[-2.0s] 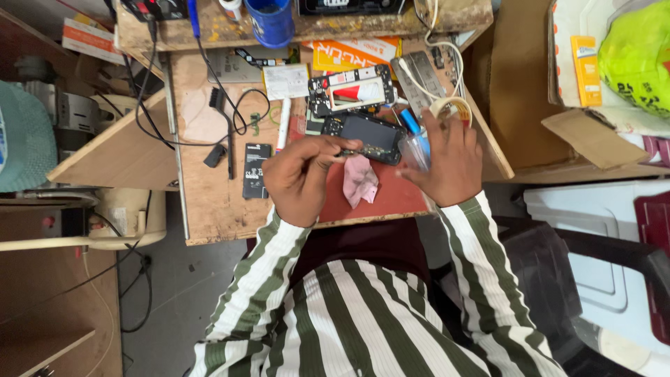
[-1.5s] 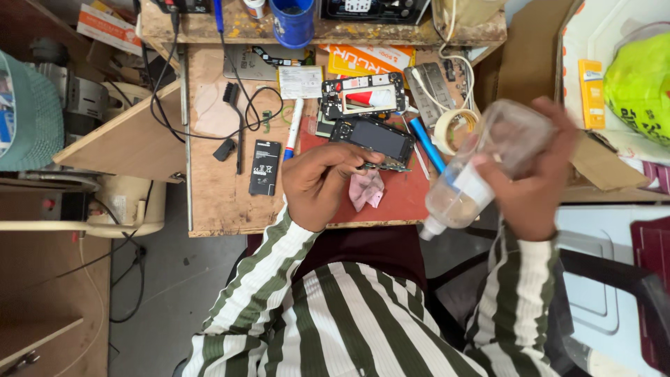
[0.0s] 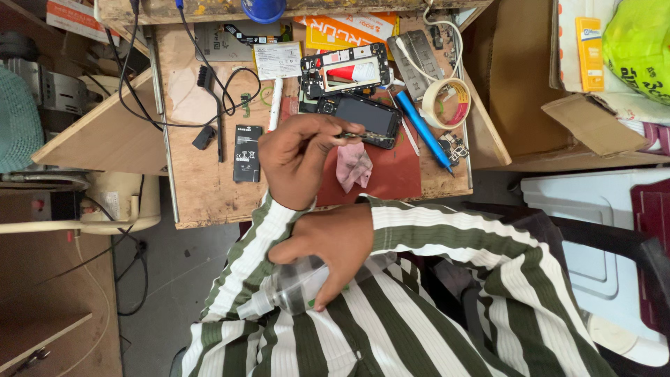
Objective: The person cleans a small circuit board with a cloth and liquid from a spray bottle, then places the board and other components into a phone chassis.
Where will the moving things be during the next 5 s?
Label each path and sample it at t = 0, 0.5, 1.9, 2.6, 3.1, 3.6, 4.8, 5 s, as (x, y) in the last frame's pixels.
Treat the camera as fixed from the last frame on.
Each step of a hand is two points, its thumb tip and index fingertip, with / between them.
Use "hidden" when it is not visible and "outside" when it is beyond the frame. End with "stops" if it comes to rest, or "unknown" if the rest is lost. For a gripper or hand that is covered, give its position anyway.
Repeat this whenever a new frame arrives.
clear plastic spray bottle: (304, 285) (325, 279) (368, 221) (375, 224) (383, 221) (434, 148) (454, 160) (456, 159)
blue-green circuit board: (354, 135) (340, 129) (356, 139) (356, 137) (358, 139) (315, 137) (309, 137) (316, 136)
left hand: (334, 129)/(334, 132) (313, 127)/(318, 125) (334, 150)/(343, 133) (336, 151)/(346, 134) (338, 152)/(347, 135) (296, 131)/(298, 136) (293, 130)/(293, 129) (297, 127)/(298, 130)
right hand: (327, 301)/(283, 269) (337, 307)/(262, 273) (354, 204)/(367, 138) (362, 209)/(369, 144) (370, 206)/(390, 139) (427, 135)/(496, 105) (439, 155)/(524, 132) (440, 153)/(528, 131)

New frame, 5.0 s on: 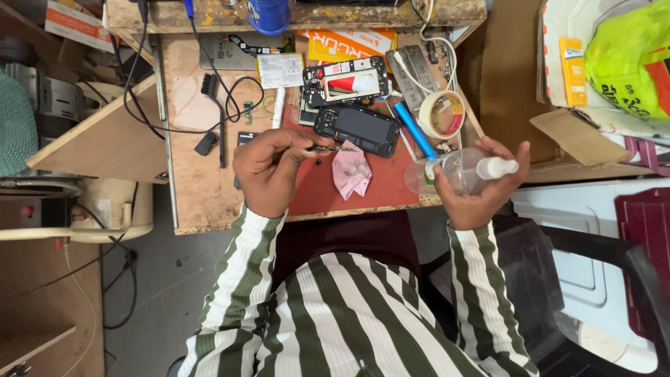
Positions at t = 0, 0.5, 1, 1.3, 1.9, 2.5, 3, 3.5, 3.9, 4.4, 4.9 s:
clear plastic spray bottle: (457, 173) (472, 178) (482, 178) (480, 180) stops
blue-green circuit board: (322, 149) (324, 151) (324, 150) (323, 149) (330, 156) hidden hidden (349, 206) (334, 182) (318, 174) (269, 177)
pink cloth: (351, 171) (351, 171) (351, 171) (351, 171) (343, 177) (340, 170) (353, 191) (361, 193) (395, 171) (373, 179) (388, 194)
left hand: (305, 140)/(306, 143) (309, 143)/(312, 146) (307, 142)/(308, 145) (309, 143)/(310, 145) (313, 149)/(316, 151) (331, 166)/(336, 152) (349, 187)/(351, 169) (347, 189)/(348, 169) (280, 175)/(282, 173) (336, 188)/(309, 178) (266, 182)/(264, 160)
right hand: (440, 167)/(525, 147) (455, 173)/(536, 153) (454, 173)/(544, 154) (454, 176)/(545, 159) (345, 186)/(352, 175) (349, 174)/(353, 159) (354, 173)/(364, 170) (364, 179)/(367, 180) (409, 156)/(404, 164) (390, 169)/(382, 177) (399, 184)/(397, 191)

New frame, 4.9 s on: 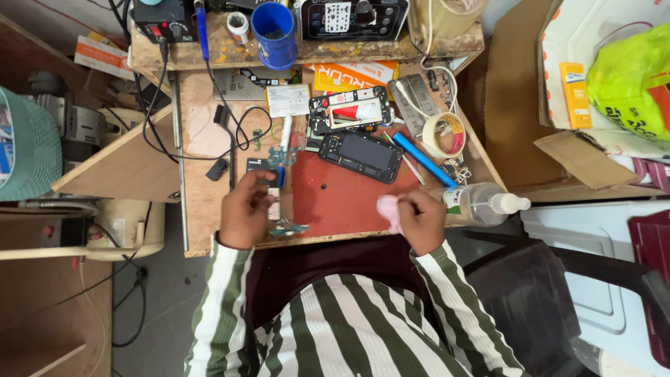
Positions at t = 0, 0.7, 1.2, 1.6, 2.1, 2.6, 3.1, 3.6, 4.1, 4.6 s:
blue-green circuit board: (274, 194) (252, 181) stops
pink cloth: (389, 210) (377, 217) (398, 211) (398, 211) (398, 211) (398, 211) (386, 206) (351, 162) (361, 213) (374, 172)
black phone chassis: (361, 155) (357, 155) (352, 170) (353, 183) (360, 197) (378, 185) (356, 188) (344, 194) (352, 186) (354, 192)
left hand: (271, 199)/(270, 178) (320, 196)/(317, 193) (305, 180)/(309, 165) (347, 197)/(347, 192) (338, 200)/(330, 201) (322, 191)/(321, 196) (350, 233)/(337, 194) (347, 239)/(340, 198) (341, 233)/(338, 198) (347, 236)/(340, 199)
right hand: (401, 201)/(399, 207) (366, 181)/(372, 175) (384, 177)/(381, 178) (373, 204)/(369, 200) (369, 224)/(369, 220) (358, 222)/(373, 210) (386, 214)/(386, 200) (345, 184)/(342, 160) (367, 236)/(349, 219) (370, 154)/(376, 141)

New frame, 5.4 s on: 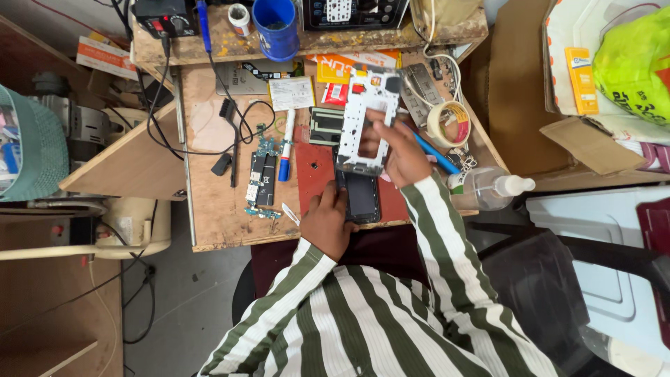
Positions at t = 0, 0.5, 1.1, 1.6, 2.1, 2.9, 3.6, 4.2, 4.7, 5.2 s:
blue-green circuit board: (255, 177) (255, 177) (255, 177) (255, 177) (255, 177) (255, 177) (259, 177) (236, 193) (238, 178) (284, 176)
pink cloth: (389, 170) (408, 163) (417, 139) (424, 147) (418, 150) stops
black phone chassis: (359, 191) (367, 185) (367, 185) (367, 185) (362, 184) (366, 178) (353, 191) (365, 183) stops
black and silver phone midframe: (370, 121) (362, 181) (322, 180) (324, 191) (326, 187) (349, 124) stops
black phone battery: (266, 180) (266, 180) (266, 180) (266, 180) (266, 180) (266, 180) (266, 180) (266, 180) (280, 184) (390, 173)
left hand: (353, 230)/(343, 191) (343, 197)/(347, 193) (307, 191)/(306, 189) (307, 199)/(304, 197) (313, 195)/(308, 190) (365, 187)/(359, 168) (262, 192)/(249, 190) (233, 212)/(222, 209) (242, 196)/(235, 193) (289, 197)/(288, 191)
right hand: (379, 124)/(366, 112) (378, 176)/(357, 177) (396, 161)/(400, 147) (379, 153)/(382, 146) (382, 158)/(382, 147) (380, 151)/(383, 143) (340, 169)/(344, 154) (287, 208)/(282, 164) (287, 221)/(274, 165) (425, 183)/(381, 156)

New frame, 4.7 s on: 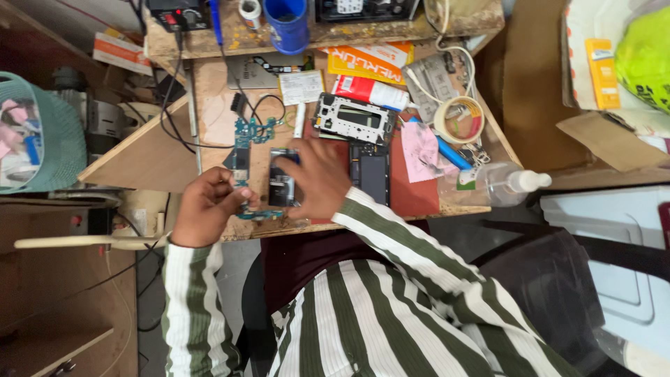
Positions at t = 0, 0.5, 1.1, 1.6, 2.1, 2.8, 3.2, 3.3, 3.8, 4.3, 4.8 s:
blue-green circuit board: (241, 172) (286, 170) (290, 172) (293, 172) (296, 172) (304, 174) stops
black phone battery: (283, 178) (393, 167) (383, 186) (371, 180) (368, 183) (368, 184) (383, 179) (385, 182) (383, 179) (396, 167) (396, 170)
left hand: (245, 190)/(238, 186) (292, 191)/(291, 185) (292, 190)/(293, 186) (292, 192)/(290, 189) (293, 191)/(294, 188) (302, 193)/(297, 192) stops
right hand: (290, 215)/(278, 159) (428, 178)/(385, 151) (382, 219)/(384, 147) (382, 199)/(388, 146) (360, 209)/(364, 170) (359, 200)/(373, 173) (386, 185)/(392, 165) (390, 181)/(391, 166) (395, 177)/(389, 178) (401, 173)/(405, 160) (396, 182)/(401, 174)

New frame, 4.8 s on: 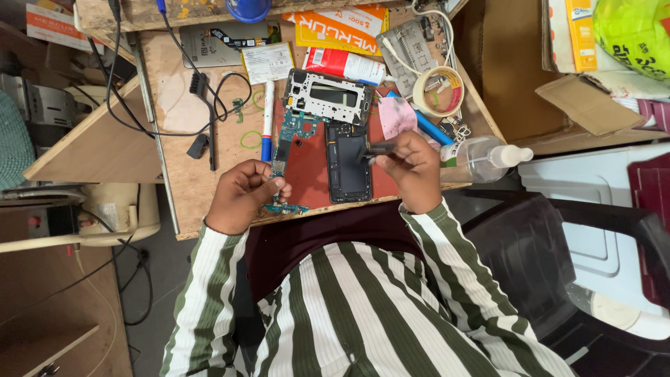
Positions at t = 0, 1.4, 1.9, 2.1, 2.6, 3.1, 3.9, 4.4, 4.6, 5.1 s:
blue-green circuit board: (281, 161) (285, 164) (286, 163) (291, 165) (305, 167) (323, 164) (328, 161) stops
black and silver phone midframe: (329, 97) (329, 97) (329, 97) (329, 97) (329, 97) (329, 97) (329, 97) (329, 97) (324, 96) (324, 78)
black phone battery: (379, 149) (359, 162) (352, 163) stops
left hand: (278, 181)/(273, 181) (282, 183)/(278, 183) (284, 181)/(279, 182) (289, 183)/(286, 182) (307, 182)/(306, 182) (324, 178)/(320, 180) (330, 183)/(322, 160) (337, 199)/(331, 167) (340, 209)/(331, 166) (339, 216)/(335, 168)
right hand: (380, 162)/(385, 153) (369, 159)/(367, 146) (354, 178)/(359, 147) (353, 188)/(352, 157) (351, 187)/(352, 159) (357, 144)/(358, 122) (359, 139)/(353, 119) (359, 133)/(353, 109) (355, 122)/(357, 105) (368, 84)/(366, 78)

